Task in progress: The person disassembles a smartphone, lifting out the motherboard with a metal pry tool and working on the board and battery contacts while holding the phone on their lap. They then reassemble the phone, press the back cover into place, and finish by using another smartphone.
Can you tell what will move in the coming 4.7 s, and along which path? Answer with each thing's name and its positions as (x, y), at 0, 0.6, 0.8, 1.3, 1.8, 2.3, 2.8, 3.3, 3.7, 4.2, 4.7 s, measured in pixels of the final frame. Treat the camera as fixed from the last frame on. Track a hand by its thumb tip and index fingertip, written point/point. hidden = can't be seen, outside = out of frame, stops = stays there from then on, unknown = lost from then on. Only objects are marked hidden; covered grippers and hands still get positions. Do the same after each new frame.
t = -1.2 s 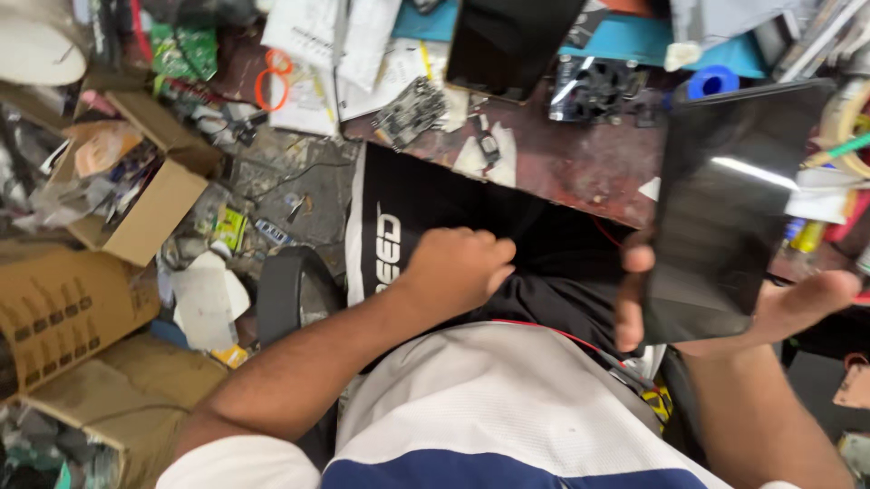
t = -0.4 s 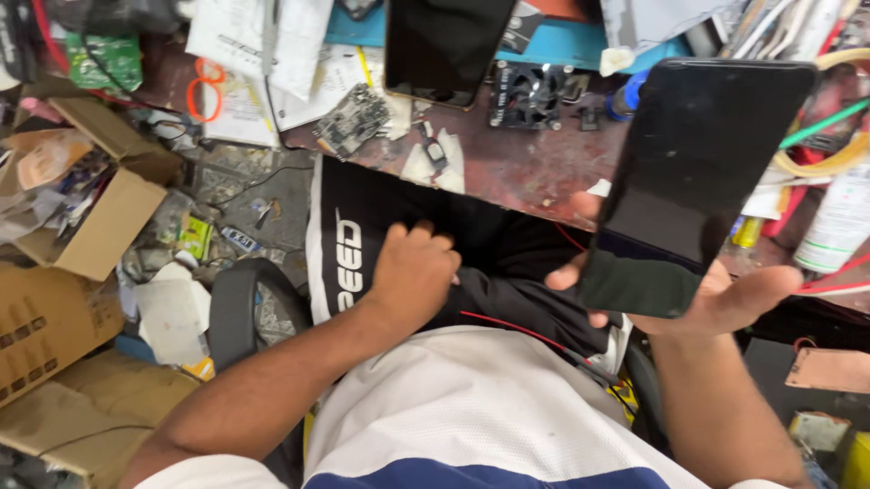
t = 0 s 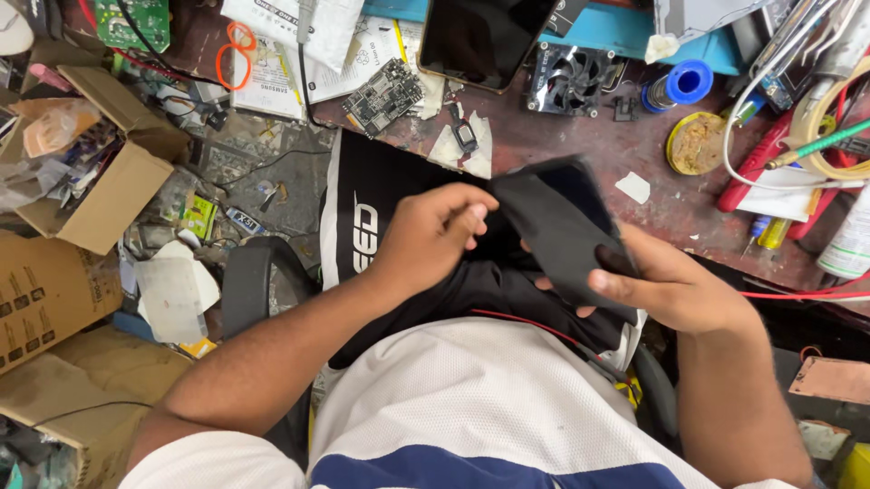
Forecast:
black smartphone: (564, 234) (564, 225) (572, 211) (574, 199) (572, 188) (570, 181) (585, 187) stops
smartphone in a gold-tinted case: (478, 30) (478, 30) (478, 30) (478, 30) (478, 30) (478, 30) outside (457, 192) (507, 295) (529, 292) (341, 350)
left hand: (481, 214)/(490, 211) (478, 210)/(489, 194) (492, 205)/(502, 190) (502, 221)/(504, 161) (501, 209)/(494, 154) (539, 120)/(482, 24) (590, 2)/outside (510, 141)/(218, 22) (523, 377)/(398, 221) (426, 234)/(448, 217) (352, 298)/(420, 249)
right hand: (593, 282)/(559, 230) (578, 276)/(595, 199) (575, 282)/(634, 176) (590, 262)/(634, 178) (590, 248)/(636, 177) (583, 244)/(628, 187) (573, 258)/(647, 209) (554, 272)/(616, 232) (563, 368)/(570, 276) (525, 330)/(535, 271) (399, 363)/(386, 316)

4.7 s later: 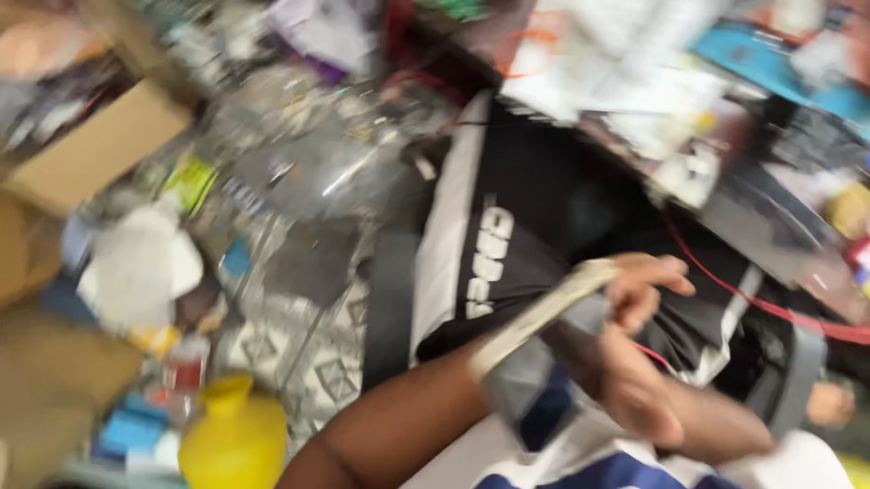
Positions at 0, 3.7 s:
smartphone in a gold-tinted case: (544, 356) (722, 409)
right hand: (615, 374)/(561, 324) outside/(703, 426)

